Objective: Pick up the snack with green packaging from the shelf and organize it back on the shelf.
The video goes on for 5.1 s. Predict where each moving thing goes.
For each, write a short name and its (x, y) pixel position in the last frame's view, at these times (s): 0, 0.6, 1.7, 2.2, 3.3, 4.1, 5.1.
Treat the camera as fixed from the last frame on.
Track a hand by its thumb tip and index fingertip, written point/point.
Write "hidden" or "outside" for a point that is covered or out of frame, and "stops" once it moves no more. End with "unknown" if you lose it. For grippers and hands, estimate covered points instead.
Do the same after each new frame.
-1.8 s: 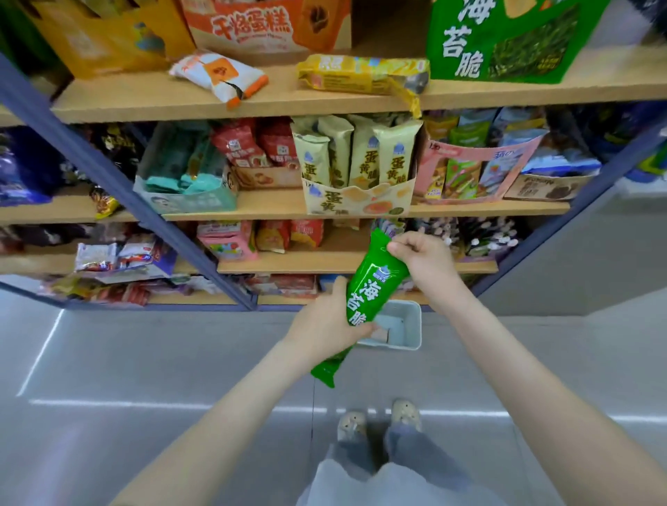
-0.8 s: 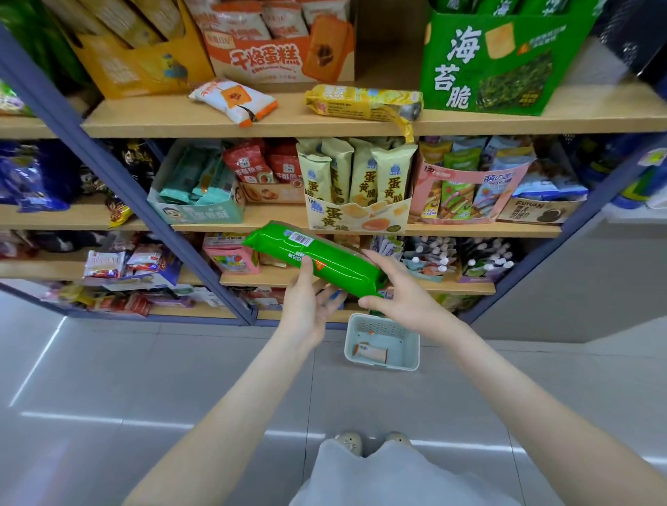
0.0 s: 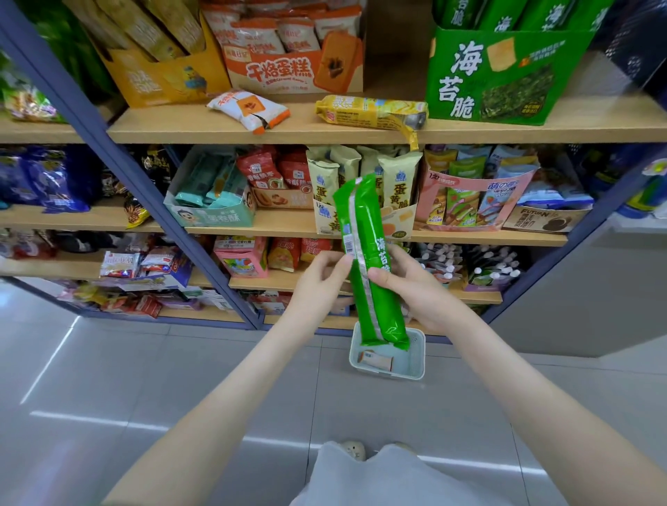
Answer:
green seaweed snack pack: (370, 263) (375, 272) (376, 294) (314, 233) outside outside outside
green seaweed snack display box: (500, 77) (500, 77) (500, 77) (500, 77) (500, 77) (501, 66) (525, 50)
left hand: (355, 254)/(352, 261) (355, 246)/(339, 223) (389, 273)/(366, 254) (319, 226)/(308, 226) outside outside outside
right hand: (361, 273)/(363, 248) (368, 288)/(366, 244) (390, 236)/(382, 223) (348, 299)/(343, 257) (500, 48)/outside (505, 29)/outside outside

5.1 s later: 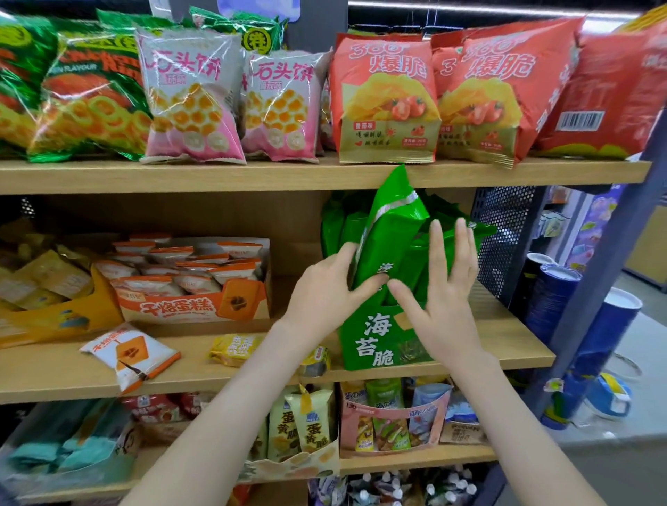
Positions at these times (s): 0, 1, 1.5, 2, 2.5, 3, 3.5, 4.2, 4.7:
green seaweed snack pack: (388, 238) (452, 252) (446, 253) (424, 262) (420, 268) (421, 264) (418, 263) stops
green seaweed snack pack: hidden hidden hidden hidden hidden (380, 252) (368, 256) (368, 252) (366, 238)
green seaweed snack display box: (396, 334) (420, 333) (421, 330) (417, 337) (415, 335) (415, 330) (413, 328) (412, 327) (407, 322)
left hand: (385, 271)/(361, 248) (378, 284)/(377, 248) (431, 285)/(425, 225) (411, 301)/(396, 247) (371, 272)/(353, 267) (386, 273)/(371, 262) (376, 278)/(359, 255) (376, 268)/(358, 250) (371, 240)/(351, 226)
right hand: (393, 272)/(433, 219) (420, 270)/(500, 234) (420, 278)/(488, 211) (400, 275)/(411, 238) (390, 287)/(411, 235) (383, 294)/(411, 241) (385, 294)/(409, 243) (389, 292)/(411, 245) (391, 298)/(405, 249)

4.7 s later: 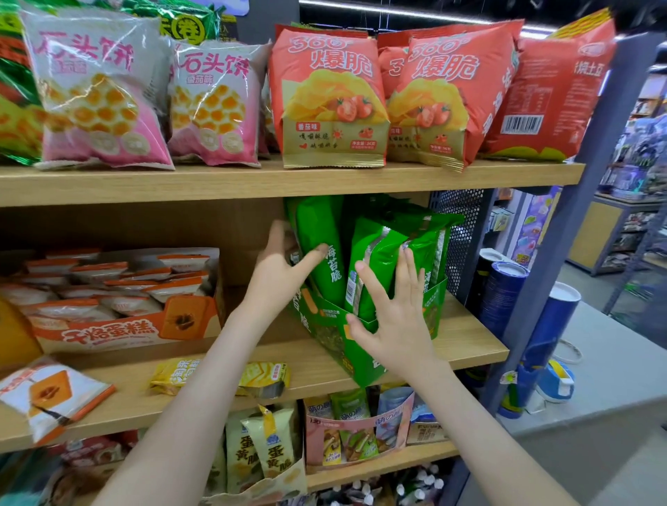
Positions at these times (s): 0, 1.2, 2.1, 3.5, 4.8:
green seaweed snack pack: (375, 266) (415, 263) (410, 262) (404, 263) (384, 264)
green seaweed snack pack: (321, 245) (368, 253) (359, 252) (285, 282) (238, 335)
green seaweed snack display box: (367, 332) (370, 336) (367, 332) (370, 337) (372, 318)
left hand: (326, 248)/(304, 233) (341, 278)/(350, 250) (332, 267)/(322, 231) (292, 296)/(269, 264) (226, 329)/(202, 290)
right hand: (349, 308)/(361, 256) (352, 291)/(399, 249) (361, 287)/(383, 256) (383, 292)/(429, 258) (318, 296)/(306, 252)

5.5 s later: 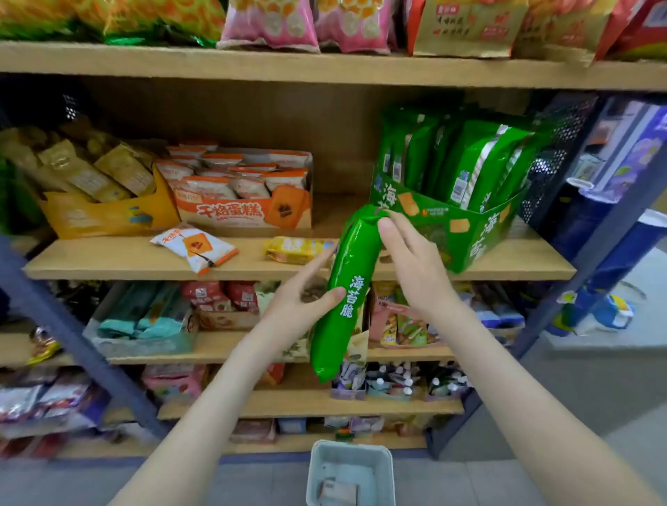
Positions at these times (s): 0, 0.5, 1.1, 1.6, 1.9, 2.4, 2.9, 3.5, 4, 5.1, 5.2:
green seaweed snack pack: (479, 167) (479, 167) (479, 167) (479, 167) (479, 167) (479, 167) (479, 167) (479, 167) (482, 166) (501, 173) (483, 170)
green seaweed snack pack: (347, 294) (327, 427) (297, 420) (304, 395) (286, 369) (306, 401) (314, 355) (378, 197) (411, 150) (465, 172) (447, 171)
green seaweed snack display box: (448, 224) (448, 224) (448, 224) (448, 224) (448, 224) (448, 224) (448, 224) (448, 224) (453, 235) (456, 234) (461, 239)
left hand: (347, 287)/(338, 241) (300, 465)/(293, 401) (291, 408)/(291, 407) (299, 422)/(288, 387) (287, 410)/(284, 378) (297, 428)/(312, 397) (307, 370)/(299, 340) (414, 228)/(387, 204) (425, 169)/(405, 149) (482, 185)/(441, 149) (466, 175)/(427, 142)
right hand: (378, 221)/(368, 211) (360, 399)/(363, 406) (292, 492)/(298, 420) (312, 450)/(315, 393) (299, 462)/(309, 374) (317, 409)/(310, 371) (302, 380)/(324, 322) (393, 242)/(408, 195) (464, 179)/(499, 134) (456, 198)/(497, 147) (444, 209)/(477, 149)

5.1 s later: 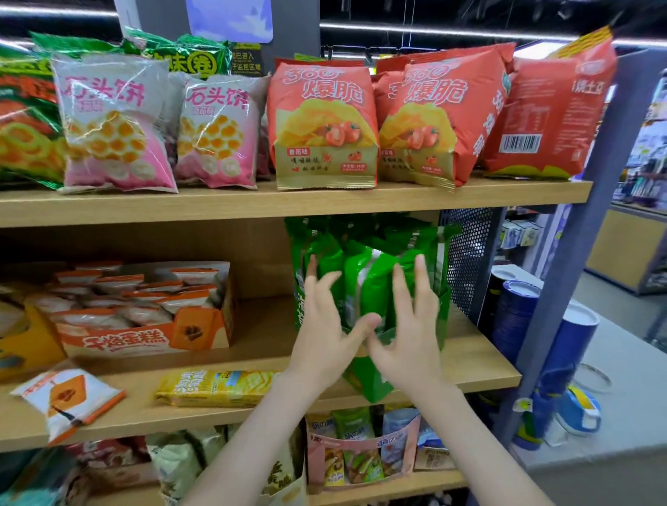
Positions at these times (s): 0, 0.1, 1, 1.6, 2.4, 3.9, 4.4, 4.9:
green seaweed snack pack: (409, 284) (387, 285) (392, 275) (379, 274) (366, 277) (372, 270) (402, 249) (426, 287)
green seaweed snack pack: (365, 290) (343, 293) (342, 290) (335, 290) (332, 294) (335, 292) (339, 290) (340, 297)
green seaweed snack display box: (372, 355) (376, 364) (368, 365) stops
left hand: (376, 311)/(341, 265) (360, 299)/(321, 262) (346, 286)/(333, 261) (324, 285)/(323, 264) (322, 282)/(321, 261) (344, 305)/(325, 257) (348, 303)/(333, 256) (347, 302)/(331, 258)
right hand: (362, 317)/(394, 262) (348, 333)/(366, 272) (383, 299)/(387, 249) (367, 287)/(349, 232) (362, 296)/(346, 263) (352, 289)/(384, 244) (378, 263)/(429, 219) (407, 309)/(477, 262)

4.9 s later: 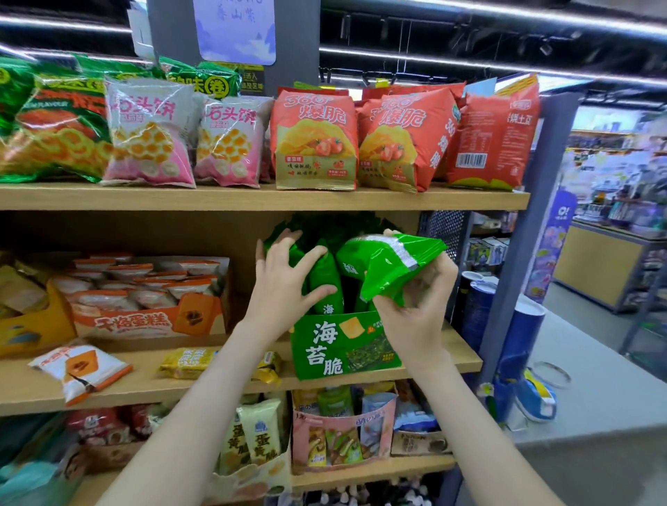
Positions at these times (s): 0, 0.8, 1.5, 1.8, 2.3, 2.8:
green seaweed snack pack: (388, 263) (328, 359) outside outside (153, 489) (153, 495)
green seaweed snack pack: (325, 282) (295, 279) stops
left hand: (331, 287)/(319, 250) (322, 403)/(305, 335) outside outside (136, 459)/(137, 459) (128, 470)/(134, 482)
right hand: (373, 280)/(418, 239) (306, 379)/(359, 315) outside (232, 478)/(219, 496) outside outside/(200, 499)

